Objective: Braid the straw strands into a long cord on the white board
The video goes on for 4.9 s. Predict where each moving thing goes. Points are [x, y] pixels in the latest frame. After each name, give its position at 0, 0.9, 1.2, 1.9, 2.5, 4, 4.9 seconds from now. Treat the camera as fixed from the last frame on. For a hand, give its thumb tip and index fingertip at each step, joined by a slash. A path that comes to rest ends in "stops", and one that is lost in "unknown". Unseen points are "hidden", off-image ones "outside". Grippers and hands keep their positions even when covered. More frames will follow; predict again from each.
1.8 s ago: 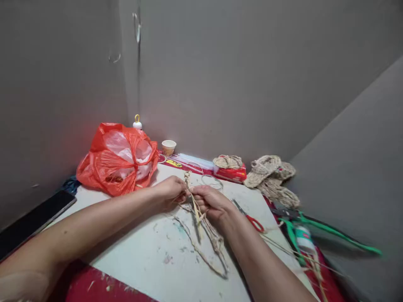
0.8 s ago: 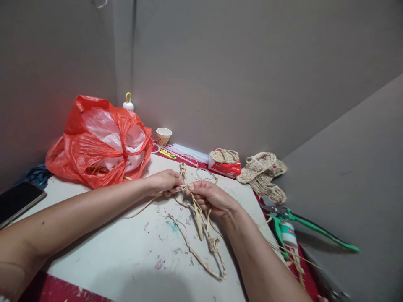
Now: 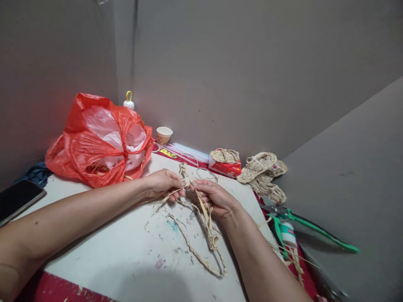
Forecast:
braided straw cord: [196, 201] [194, 203] [194, 203] [195, 203] [193, 200] [189, 199] [186, 203]
left hand: [190, 186]/[188, 189] [188, 187]/[185, 187] [187, 188]/[181, 185] [185, 188]/[182, 184] [185, 188]/[183, 181] [179, 164]/[180, 164] [190, 194]/[185, 194]
right hand: [191, 186]/[194, 191] [188, 187]/[190, 193] [188, 188]/[191, 193] [189, 187]/[190, 191] [186, 186]/[191, 190] [184, 187]/[189, 192] [182, 186]/[188, 192]

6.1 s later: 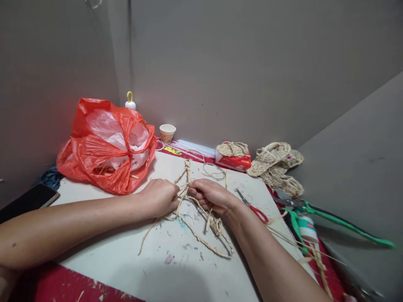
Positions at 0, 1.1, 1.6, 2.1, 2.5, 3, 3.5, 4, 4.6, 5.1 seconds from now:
left hand: [177, 200]/[173, 203] [185, 193]/[179, 191] [185, 192]/[185, 186] [183, 188]/[184, 191] [183, 188]/[183, 192] [185, 190]/[188, 189] unknown

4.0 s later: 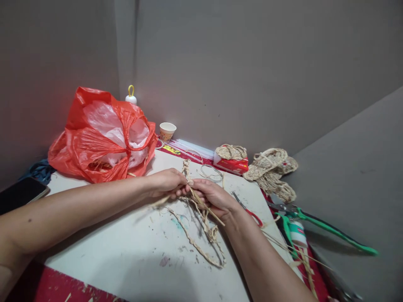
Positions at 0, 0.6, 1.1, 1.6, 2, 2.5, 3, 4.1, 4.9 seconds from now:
braided straw cord: [191, 194] [190, 195] [191, 194] [187, 191] [184, 188] [188, 188] [189, 188] stops
right hand: [187, 184]/[190, 192] [187, 187]/[190, 196] [191, 188]/[197, 198] [188, 195]/[189, 207] [180, 207]/[184, 220] [193, 176]/[193, 180] [190, 181]/[188, 181] [202, 171]/[199, 181] [217, 166]/[213, 177]

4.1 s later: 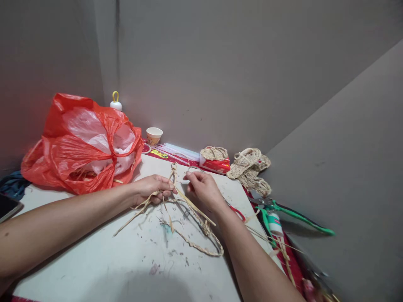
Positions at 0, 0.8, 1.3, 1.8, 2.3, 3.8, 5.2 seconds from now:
braided straw cord: [178, 194] [178, 192] [176, 195] [173, 193] [169, 188] [174, 185] [174, 185]
loose straw strand: hidden hidden hidden hidden [250, 263] [244, 246] [260, 240]
right hand: [188, 174]/[186, 184] [201, 168]/[198, 179] [197, 150]/[196, 149] [210, 239]/[216, 250] [261, 202]/[270, 209] [256, 249]/[250, 252] [280, 230]/[283, 210]

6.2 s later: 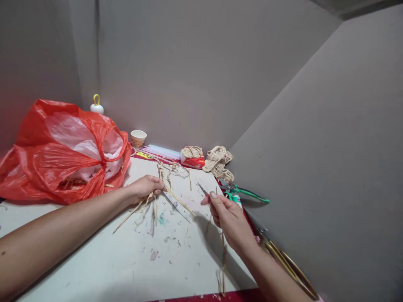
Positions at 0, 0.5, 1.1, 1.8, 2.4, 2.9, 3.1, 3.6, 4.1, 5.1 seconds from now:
loose straw strand: [222, 237] [206, 221] [185, 227] [187, 231] [192, 229] [192, 227] [190, 228] [188, 229] [189, 233] [184, 234]
right hand: [210, 194]/[202, 205] [183, 183]/[181, 184] [160, 181]/[166, 189] [164, 187]/[171, 192] [165, 187]/[171, 192] [166, 188]/[171, 192] [166, 188]/[167, 191] [164, 188]/[168, 196] [167, 192]/[170, 200] [170, 179]/[174, 191]

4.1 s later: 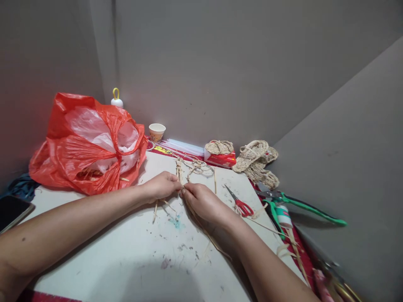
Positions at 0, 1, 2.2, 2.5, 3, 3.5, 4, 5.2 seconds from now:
left hand: [183, 187]/[179, 193] [186, 188]/[176, 189] [178, 191]/[176, 199] [180, 197]/[183, 202] [179, 183]/[177, 191] [179, 188]/[180, 195] [185, 191]/[181, 195] [188, 187]/[181, 191]
right hand: [184, 191]/[186, 201] [187, 177]/[191, 192] [180, 190]/[183, 196] [180, 188]/[193, 196] [181, 189]/[185, 194] [181, 189]/[184, 197] [185, 193]/[187, 203] [183, 180]/[185, 194]

